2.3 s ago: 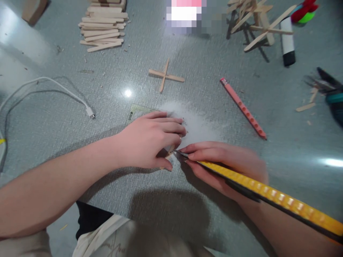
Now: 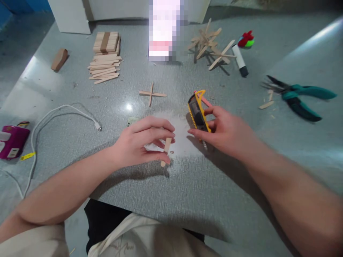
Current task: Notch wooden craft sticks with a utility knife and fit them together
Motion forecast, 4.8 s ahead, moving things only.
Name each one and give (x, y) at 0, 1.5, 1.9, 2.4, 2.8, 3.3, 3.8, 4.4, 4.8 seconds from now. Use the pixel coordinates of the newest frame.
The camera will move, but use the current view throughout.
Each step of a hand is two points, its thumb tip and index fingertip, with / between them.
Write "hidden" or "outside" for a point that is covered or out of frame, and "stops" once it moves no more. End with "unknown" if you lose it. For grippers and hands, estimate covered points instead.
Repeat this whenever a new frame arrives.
yellow and black utility knife: (199, 118) (253, 132) stops
cross of two wooden craft sticks: (152, 94) (152, 94) (160, 122) (168, 123) (174, 129) (174, 135) (176, 139) (179, 144) (189, 150)
notched wooden craft stick: (166, 151) (186, 142) (223, 105) (219, 127) (207, 144) (205, 150) (194, 154) (179, 168) (177, 164)
left hand: (171, 163)/(176, 140) (153, 96)/(146, 89) (148, 122)/(142, 111) (159, 118)/(159, 109) (164, 123)/(165, 116) (166, 127)/(167, 118) (168, 133)/(169, 125) (171, 136)/(172, 127) (175, 155)/(180, 131)
right hand: (186, 132)/(196, 121) (178, 144)/(181, 146) (208, 128)/(213, 127) (231, 136)/(227, 124) (214, 152)/(209, 140) (207, 155)/(202, 145) (199, 162)/(196, 157) (186, 171)/(185, 171) (189, 166)/(181, 167)

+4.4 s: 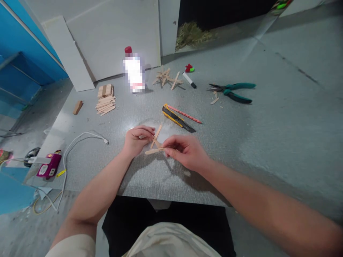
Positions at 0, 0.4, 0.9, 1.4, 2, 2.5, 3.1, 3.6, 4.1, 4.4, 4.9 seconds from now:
cross of two wooden craft sticks: (156, 137) (156, 136) (155, 136) (155, 138) (159, 142) (163, 142) (163, 138) (163, 139) (163, 139) (164, 138) (164, 145)
notched wooden craft stick: (158, 150) (157, 149) (157, 149) (158, 150) (159, 147) (161, 144) (161, 140) (161, 141) (161, 141) (163, 141) (164, 148)
left hand: (153, 135)/(154, 130) (152, 142)/(156, 130) (159, 153)/(155, 132) (160, 155)/(154, 129) (160, 152)/(158, 132) (161, 148)/(163, 135) (161, 142)/(166, 136) (161, 143)/(163, 133) (159, 141)/(163, 133) (157, 145)/(165, 137) (162, 150)/(166, 147)
right hand: (162, 150)/(162, 151) (164, 148)/(160, 150) (163, 149)/(158, 150) (164, 149)/(160, 151) (166, 147)/(162, 149) (165, 144)/(164, 145) (165, 140)/(166, 139) (166, 143)/(165, 143) (164, 143)/(166, 141) (166, 140)/(168, 139) (167, 149)/(166, 148)

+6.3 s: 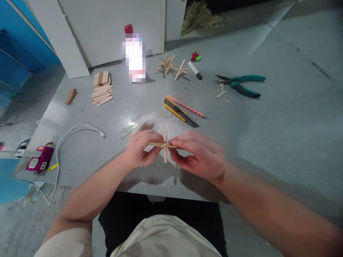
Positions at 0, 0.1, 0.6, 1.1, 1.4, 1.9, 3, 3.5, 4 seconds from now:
cross of two wooden craft sticks: (166, 144) (167, 145) (168, 148) (167, 148) (166, 147) (167, 145) (165, 136) (169, 142) (167, 138)
notched wooden craft stick: (164, 145) (165, 146) (165, 147) (164, 149) (163, 148) (164, 145) (161, 138) (166, 141) (164, 139)
left hand: (163, 147)/(164, 144) (164, 148)/(165, 146) (165, 149)/(166, 148) (163, 149)/(166, 149) (163, 149)/(165, 148) (164, 151)/(165, 150) (162, 142)/(157, 142) (166, 148)/(167, 143) (166, 147)/(162, 144)
right hand: (169, 148)/(167, 145) (169, 150)/(168, 146) (171, 149)/(167, 146) (171, 150)/(168, 150) (172, 150)/(169, 148) (164, 151)/(166, 141) (170, 140)/(180, 122) (168, 143)/(162, 145) (162, 143)/(164, 143)

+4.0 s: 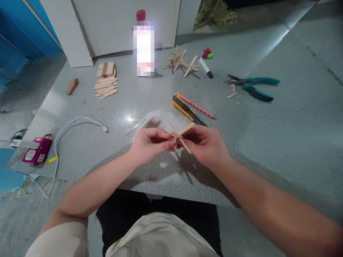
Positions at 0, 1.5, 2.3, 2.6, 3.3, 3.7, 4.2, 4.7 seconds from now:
cross of two wooden craft sticks: (177, 136) (175, 137) (176, 135) (177, 135) (178, 139) (177, 138) (177, 138) (178, 144)
left hand: (178, 146)/(171, 143) (174, 139)/(174, 136) (180, 141)/(177, 133) (183, 143)/(178, 133) (177, 140)/(178, 136) (177, 140)/(177, 136) (178, 138)/(179, 137) (176, 147)/(183, 141)
right hand: (173, 141)/(174, 141) (173, 141)/(175, 142) (177, 137)/(183, 140) (181, 135)/(184, 137) (178, 142)/(183, 146) (178, 142)/(182, 145) (175, 143)/(183, 147) (179, 146)/(179, 150)

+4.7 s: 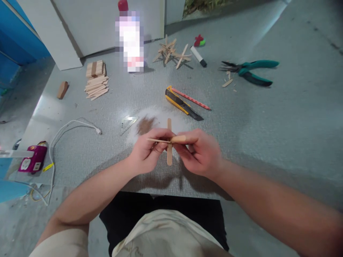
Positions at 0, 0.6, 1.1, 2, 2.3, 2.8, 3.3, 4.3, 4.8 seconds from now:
cross of two wooden craft sticks: (170, 142) (171, 144) (170, 142) (169, 141) (169, 140) (169, 142) (170, 140) (168, 129) (168, 131)
notched wooden craft stick: (165, 141) (164, 148) (165, 143) (166, 140) (166, 138) (165, 142) (165, 139) (166, 128) (165, 131)
left hand: (167, 145)/(174, 138) (167, 154)/(177, 142) (167, 147)/(178, 137) (168, 144)/(175, 135) (169, 142)/(175, 133) (168, 146)/(176, 137) (169, 141)/(172, 133) (173, 139)/(173, 128) (170, 133)/(171, 128)
right hand: (172, 144)/(172, 148) (176, 149)/(172, 151) (177, 146)/(170, 145) (178, 145)/(176, 152) (174, 141)/(175, 145) (179, 143)/(178, 151) (176, 140)/(177, 147) (168, 130)/(175, 132) (166, 135)/(176, 137)

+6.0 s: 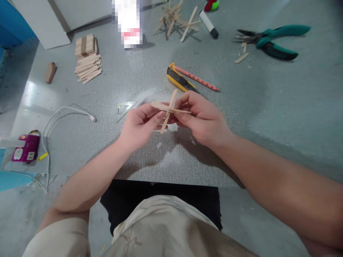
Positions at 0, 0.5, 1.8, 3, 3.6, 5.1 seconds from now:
cross of two wooden craft sticks: (169, 111) (180, 121) (159, 115) (168, 115) (170, 114) (171, 112)
notched wooden craft stick: (170, 109) (181, 118) (159, 114) (172, 116) (176, 116) (178, 111)
left hand: (172, 116)/(173, 108) (167, 123)/(169, 122) (158, 119)/(155, 120) (165, 120)/(162, 114) (168, 120)/(164, 114) (169, 116)/(169, 112)
right hand: (171, 112)/(176, 113) (180, 118)/(176, 122) (165, 121)/(163, 114) (175, 122)/(170, 122) (175, 119)/(174, 121) (172, 112)/(178, 112)

